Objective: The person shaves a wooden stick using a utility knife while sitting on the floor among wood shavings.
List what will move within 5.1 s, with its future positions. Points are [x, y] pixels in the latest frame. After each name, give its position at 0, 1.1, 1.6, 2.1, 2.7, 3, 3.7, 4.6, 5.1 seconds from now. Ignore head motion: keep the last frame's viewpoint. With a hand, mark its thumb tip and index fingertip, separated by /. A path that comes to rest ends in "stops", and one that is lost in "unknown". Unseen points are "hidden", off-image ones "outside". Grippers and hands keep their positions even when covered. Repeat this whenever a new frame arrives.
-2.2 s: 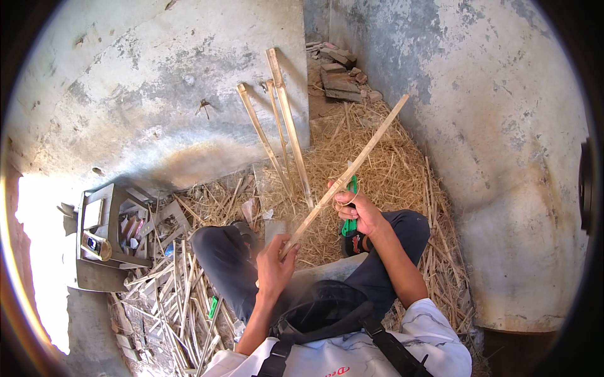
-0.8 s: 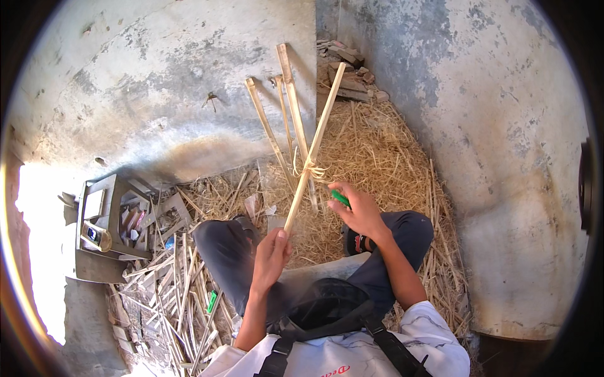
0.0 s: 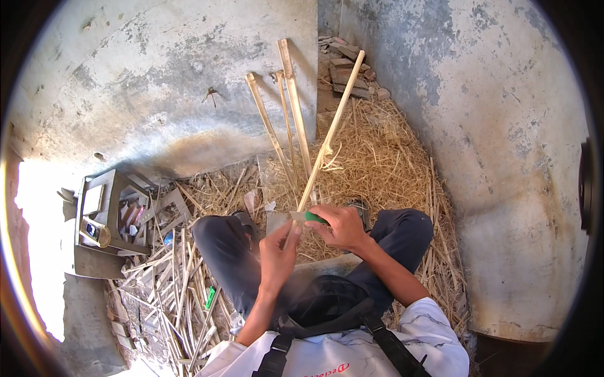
long pale wooden stick: [317, 168] [317, 188] [318, 191] [308, 184] [312, 177] [313, 176] [318, 188] [314, 177] [314, 181]
green utility knife: [315, 218] [332, 196] [343, 191] [332, 200] [316, 218] [318, 214] [343, 193] [316, 219] [324, 207]
left hand: [299, 229]/[297, 220] [296, 244]/[293, 233] [295, 247]/[293, 236] [290, 237]/[299, 233] [298, 230]/[300, 231] [297, 232]/[298, 233] [296, 249]/[299, 244] [297, 236]/[300, 239] [297, 242]/[299, 247]
right hand: [306, 225]/[310, 213] [322, 201]/[326, 192] [332, 189]/[332, 192] [324, 202]/[325, 198] [307, 224]/[312, 214] [309, 219]/[315, 209] [332, 191]/[333, 196] [308, 227]/[313, 217] [316, 214]/[322, 205]

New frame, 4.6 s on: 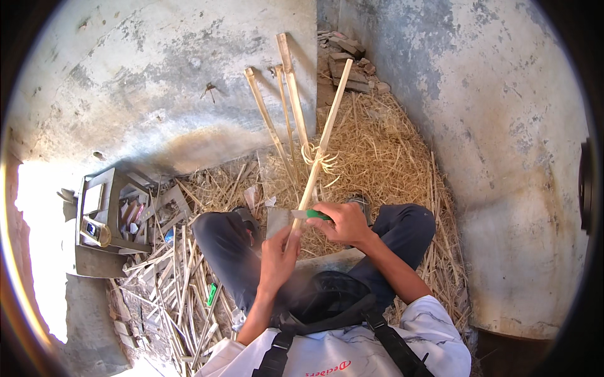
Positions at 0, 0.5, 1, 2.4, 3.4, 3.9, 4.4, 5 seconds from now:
long pale wooden stick: [314, 172] [314, 175] [318, 183] [317, 186] [311, 178] [314, 180] [310, 177] [318, 177]
green utility knife: [317, 215] [325, 202] [344, 193] [340, 189] [323, 207] [322, 215] [316, 218] [341, 198]
left hand: [298, 232]/[301, 235] [298, 238]/[300, 243] [297, 248]/[306, 248] [303, 250]/[302, 253] [298, 237]/[304, 243] [302, 240]/[307, 245] [300, 238]/[303, 243] [306, 240]/[308, 235]
right hand: [309, 222]/[314, 212] [316, 210]/[323, 200] [331, 196]/[329, 201] [329, 190]/[333, 188] [315, 213]/[322, 206] [314, 221]/[319, 214] [312, 220]/[318, 211] [321, 200]/[319, 197]

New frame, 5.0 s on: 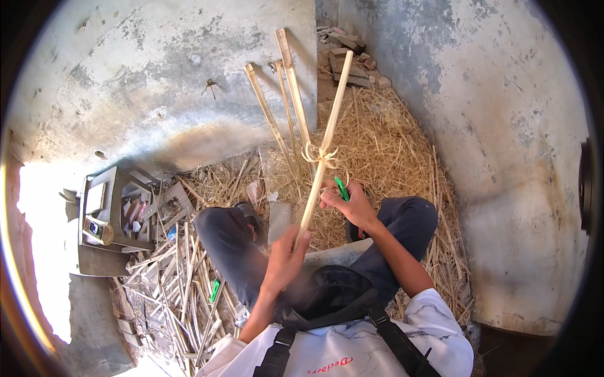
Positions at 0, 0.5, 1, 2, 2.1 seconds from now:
long pale wooden stick: [320, 171] [342, 162] [320, 144] [333, 141] [333, 141]
green utility knife: [343, 191] [361, 179] [340, 193] [320, 222] [320, 221]
left hand: [308, 233]/[310, 229] [314, 246]/[320, 245] [306, 228]/[305, 229] [305, 227]/[299, 234] [305, 228]/[299, 234]
right hand: [323, 193]/[321, 190] [341, 175]/[335, 173] [337, 199]/[333, 200] [314, 229]/[318, 216] [314, 228]/[319, 215]

